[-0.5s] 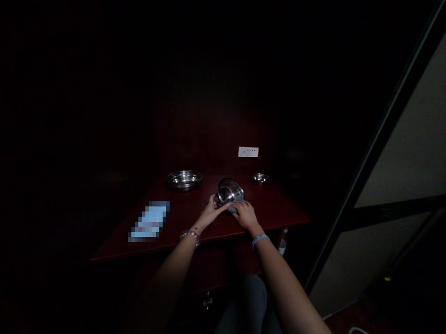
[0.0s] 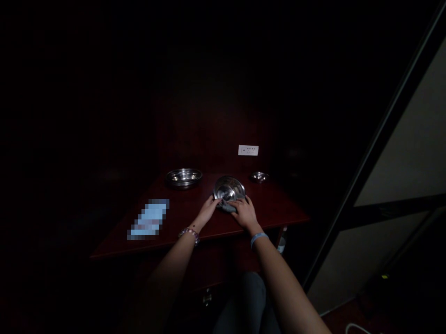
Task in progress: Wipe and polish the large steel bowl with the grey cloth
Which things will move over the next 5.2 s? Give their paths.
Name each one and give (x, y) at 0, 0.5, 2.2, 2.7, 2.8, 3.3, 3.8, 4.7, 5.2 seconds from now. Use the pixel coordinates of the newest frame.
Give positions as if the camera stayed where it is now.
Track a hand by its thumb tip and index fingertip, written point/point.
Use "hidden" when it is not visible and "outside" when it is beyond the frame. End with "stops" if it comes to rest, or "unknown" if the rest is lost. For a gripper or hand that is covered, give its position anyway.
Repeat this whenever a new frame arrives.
large steel bowl: (229, 193) (225, 193) (224, 203) (222, 202) stops
grey cloth: (233, 205) (236, 203) (242, 205) (246, 201) (249, 198) (235, 197) (230, 191) (215, 197) (220, 207)
left hand: (222, 198)/(222, 196) (212, 194)/(215, 193) (210, 193)/(212, 192) (207, 193)/(210, 194) (207, 192)/(210, 195) (208, 192)/(211, 195) (207, 193)/(210, 196) stops
right hand: (232, 213)/(227, 203) (232, 213)/(226, 202) (242, 194)/(236, 195) (251, 194)/(243, 195) (254, 193)/(245, 194) (232, 197)/(237, 190) (231, 197)/(233, 187) (208, 209)/(204, 196) (222, 225)/(212, 209)

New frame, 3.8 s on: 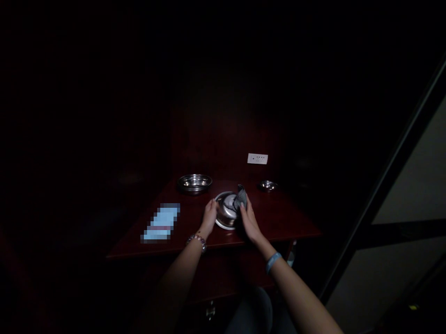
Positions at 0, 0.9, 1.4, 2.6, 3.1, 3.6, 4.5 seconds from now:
grey cloth: (240, 199) (225, 205) (230, 215) (241, 210) (236, 203) (234, 202) (237, 214)
right hand: (241, 205)/(243, 195) (218, 216)/(214, 203) (231, 234)/(222, 216) (243, 204)/(245, 201) (235, 197)/(231, 193) (219, 211)/(215, 204) (231, 227)/(237, 204)

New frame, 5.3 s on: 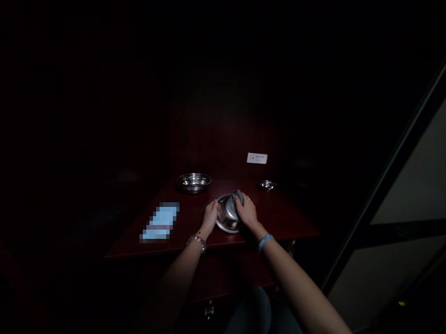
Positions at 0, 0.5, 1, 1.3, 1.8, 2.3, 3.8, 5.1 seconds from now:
grey cloth: (238, 200) (228, 202) (232, 206) (244, 215) (238, 197) (231, 200) (234, 205) (231, 196)
right hand: (237, 197)/(235, 194) (226, 202)/(225, 195) (225, 223)/(218, 208) (237, 227)/(234, 209) (236, 198)/(237, 191) (227, 201)/(227, 192) (229, 211)/(228, 196) (228, 197)/(227, 194)

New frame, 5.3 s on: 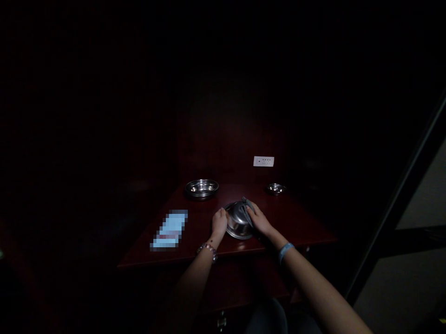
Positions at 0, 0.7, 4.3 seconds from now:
large steel bowl: (240, 219) (232, 216) (236, 205)
grey cloth: (246, 209) (237, 220) (252, 218)
left hand: (223, 210)/(227, 216) (217, 204)/(221, 211) (222, 203)/(228, 204)
right hand: (246, 207)/(244, 201) (226, 236)/(222, 214) (247, 217)/(240, 210)

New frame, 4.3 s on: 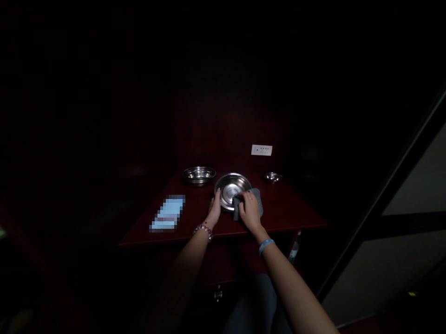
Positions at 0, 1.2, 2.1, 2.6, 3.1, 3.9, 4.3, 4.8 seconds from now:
large steel bowl: (233, 191) (236, 194) (239, 193) (240, 191) (244, 190) (239, 192) stops
left hand: (219, 189)/(225, 190) (223, 189)/(228, 191) (228, 190)/(232, 191) (223, 190)/(227, 191) (241, 200)/(237, 190) (231, 200)/(232, 197) unknown
right hand: (243, 203)/(237, 196) (244, 208)/(239, 205) (251, 196)/(255, 197) (249, 193)/(247, 201) (254, 196)/(249, 202) (251, 195)/(248, 201) (250, 198)/(248, 205) (251, 199)/(249, 205)

